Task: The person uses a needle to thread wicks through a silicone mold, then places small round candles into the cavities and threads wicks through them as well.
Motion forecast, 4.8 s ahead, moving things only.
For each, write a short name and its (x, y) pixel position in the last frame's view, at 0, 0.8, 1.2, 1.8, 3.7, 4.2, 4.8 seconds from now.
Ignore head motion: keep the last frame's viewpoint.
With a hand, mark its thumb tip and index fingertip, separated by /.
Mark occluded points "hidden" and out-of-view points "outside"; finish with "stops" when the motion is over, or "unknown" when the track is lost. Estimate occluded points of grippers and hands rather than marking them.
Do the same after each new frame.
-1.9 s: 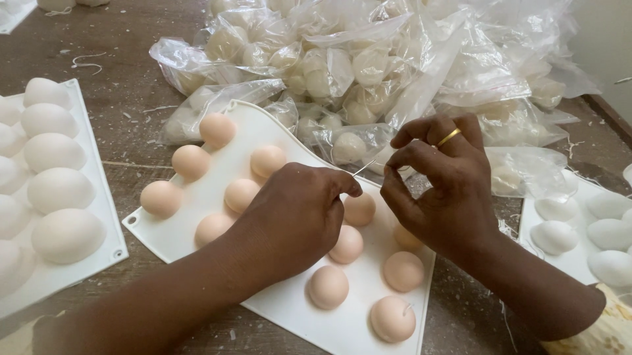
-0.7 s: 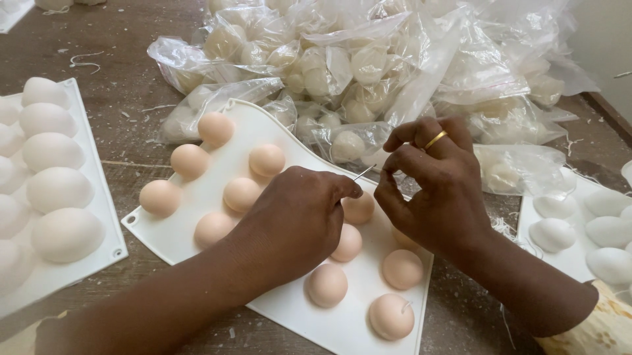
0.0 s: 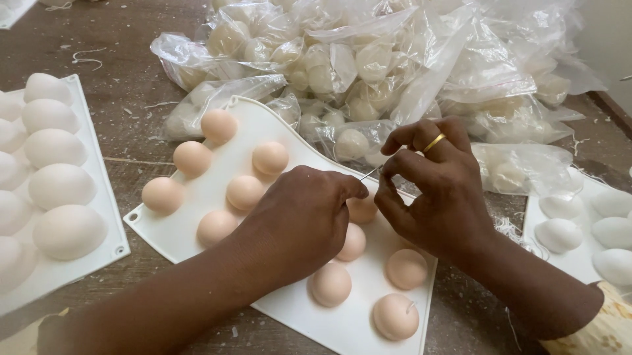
short white wick: hidden hidden hidden (399, 258) (378, 262) (385, 210) (376, 206)
right hand: (387, 181)/(394, 177) (383, 181)/(391, 177) (383, 181)/(390, 175) (398, 153)/(390, 145) (389, 263)/(400, 254) (384, 202)/(382, 209) (373, 218)/(359, 210)

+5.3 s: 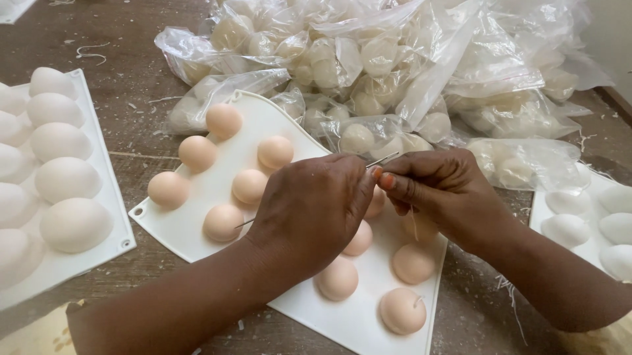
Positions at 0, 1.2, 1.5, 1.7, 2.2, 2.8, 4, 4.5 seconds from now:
long metal needle: (371, 165) (355, 165) (356, 168) (357, 172) (355, 174) (355, 175) (359, 179) (362, 179)
short white wick: (412, 212) (427, 154) (414, 160) (411, 167) (410, 173) (406, 173) (378, 175) (392, 170)
left hand: (365, 189)/(355, 196) (365, 198)/(356, 195) (366, 202)/(352, 203) (368, 204)/(354, 205) (366, 206)/(353, 209) (366, 208)/(353, 207) (368, 210)/(360, 209) (371, 211)/(363, 210)
right hand: (388, 185)/(371, 183) (411, 160)/(406, 160) (404, 161)/(408, 153) (399, 165)/(405, 158) (395, 169)/(401, 164) (395, 172)/(400, 166) (381, 190)/(371, 161) (388, 182)/(383, 176)

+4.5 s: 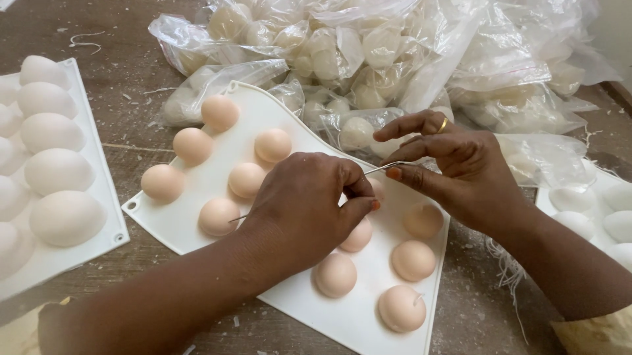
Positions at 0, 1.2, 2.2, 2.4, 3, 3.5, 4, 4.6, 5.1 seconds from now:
long metal needle: (366, 173) (355, 162) (468, 169) (468, 176) (472, 190) (441, 189) (419, 168) (386, 161) (425, 232)
white silicone mold with peach domes: (296, 220) (296, 220) (296, 220) (296, 220) (301, 215) (302, 210) (304, 205) (294, 205) (290, 206)
short white wick: (397, 164) (401, 145) (533, 76) (536, 80) (543, 108) (470, 134) (430, 116) (371, 102) (380, 179)
left hand: (375, 205)/(367, 204) (385, 209)/(378, 182) (414, 281)/(402, 253) (415, 279)/(400, 257) (418, 270)/(399, 256) (417, 249)/(410, 238) (405, 215)/(403, 208) (400, 214)/(392, 218) (395, 215)/(390, 215)
right hand: (393, 176)/(388, 169) (425, 149)/(417, 151) (530, 77)/(510, 83) (534, 79)/(508, 91) (539, 123)/(515, 116) (466, 143)/(446, 151) (422, 124)/(403, 129) (431, 272)/(425, 259) (470, 294)/(452, 271)

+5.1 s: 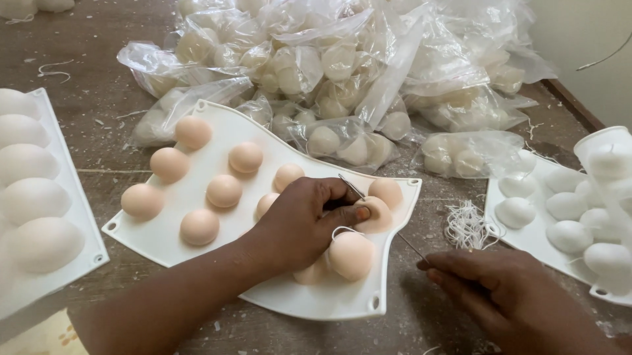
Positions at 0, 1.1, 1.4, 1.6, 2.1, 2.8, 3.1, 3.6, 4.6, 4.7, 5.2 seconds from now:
long metal needle: (396, 232) (441, 281) (440, 282) (446, 284) (432, 253) (399, 182) (415, 201) (415, 228) (349, 81) (343, 90) (308, 150)
short white wick: (351, 187) (372, 194) (370, 192) (368, 192) (363, 189) (363, 199) (363, 203) (362, 212) (382, 248) stops
left hand: (366, 218)/(363, 218) (369, 222)/(366, 219) (366, 224)/(364, 220) (368, 225)/(364, 218) (364, 213)/(361, 216) (366, 220)/(362, 222) (368, 228)/(363, 225) (367, 232)/(361, 226) (355, 202)/(356, 187) (350, 187)/(351, 172) (312, 145)/(329, 167)
right hand: (438, 283)/(422, 264) (495, 328)/(475, 308) (507, 342)/(479, 320) (570, 339)/(539, 316) (557, 322)/(546, 309) (385, 242)/(367, 231) (407, 260)/(395, 262) (411, 275)/(411, 287) (375, 131)/(377, 154) (358, 141)/(362, 158) (436, 200)/(416, 184)

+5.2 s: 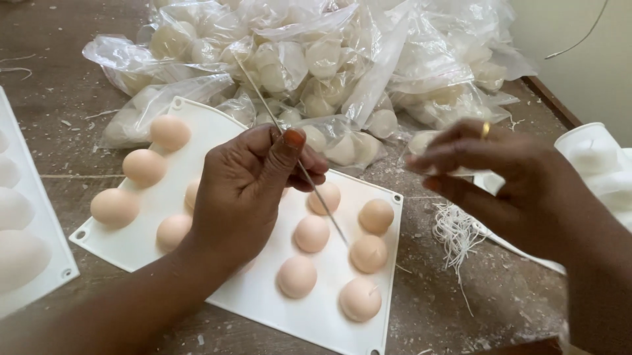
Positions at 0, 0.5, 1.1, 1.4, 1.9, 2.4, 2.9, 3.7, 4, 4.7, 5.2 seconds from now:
long metal needle: (291, 148) (323, 217) (345, 260) (351, 257) (335, 245) (323, 234) (323, 230) (296, 234) (306, 242) (304, 247) (303, 248)
short white wick: hidden hidden (386, 249) (383, 249) (405, 225) (374, 218) (375, 218) (339, 203) (341, 191) (339, 164) (338, 167)
tangled bundle of white wicks: (455, 228) (455, 228) (453, 234) (453, 236) (451, 241) (451, 262) (475, 220) stops
left hand: (296, 143)/(315, 166) (338, 194)/(339, 159) (383, 269)/(376, 254) (384, 262)/(378, 260) (369, 231)/(360, 238) (359, 209)/(352, 216) (354, 207)/(351, 213) (318, 182)/(322, 208) (311, 203)/(317, 173) (317, 221)/(325, 207) (316, 222)/(324, 210)
right hand: (429, 198)/(408, 181) (467, 303)/(452, 292) (401, 264)/(402, 247) (400, 264)/(396, 247) (451, 234)/(455, 221) (436, 269)/(423, 256) (422, 214)/(404, 191) (354, 202)/(349, 206) (350, 193)/(348, 194) (350, 170)/(346, 164) (346, 174)/(346, 170)

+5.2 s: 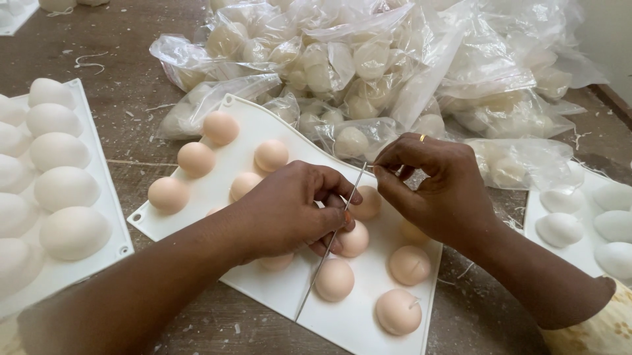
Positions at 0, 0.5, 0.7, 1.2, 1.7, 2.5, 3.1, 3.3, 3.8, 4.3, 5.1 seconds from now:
long metal needle: (332, 242) (331, 241) (331, 241) (330, 243) (330, 243) (330, 246) (324, 239) (324, 237) (424, 154) (455, 164) (459, 148)
short white wick: (370, 167) (369, 169) (369, 169) (364, 169) (368, 169) (383, 185) (380, 168) (376, 169) (476, 115) (488, 109) (499, 99)
left hand: (346, 217)/(354, 207) (346, 219)/(354, 207) (346, 220)/(353, 208) (346, 220)/(353, 208) (346, 220)/(357, 209) (350, 230)/(365, 217) (344, 221)/(359, 209) (346, 220)/(361, 210) (367, 205)/(368, 206) (429, 245)/(417, 211) (420, 228)/(412, 186)
right hand: (377, 173)/(378, 170) (377, 175)/(376, 172) (377, 174)/(375, 171) (373, 177)/(372, 174) (388, 157)/(369, 158) (385, 159)/(378, 167) (401, 137)/(371, 144) (381, 173)/(360, 167) (489, 74)/(478, 85) (494, 68)/(487, 77) (519, 61)/(513, 69)

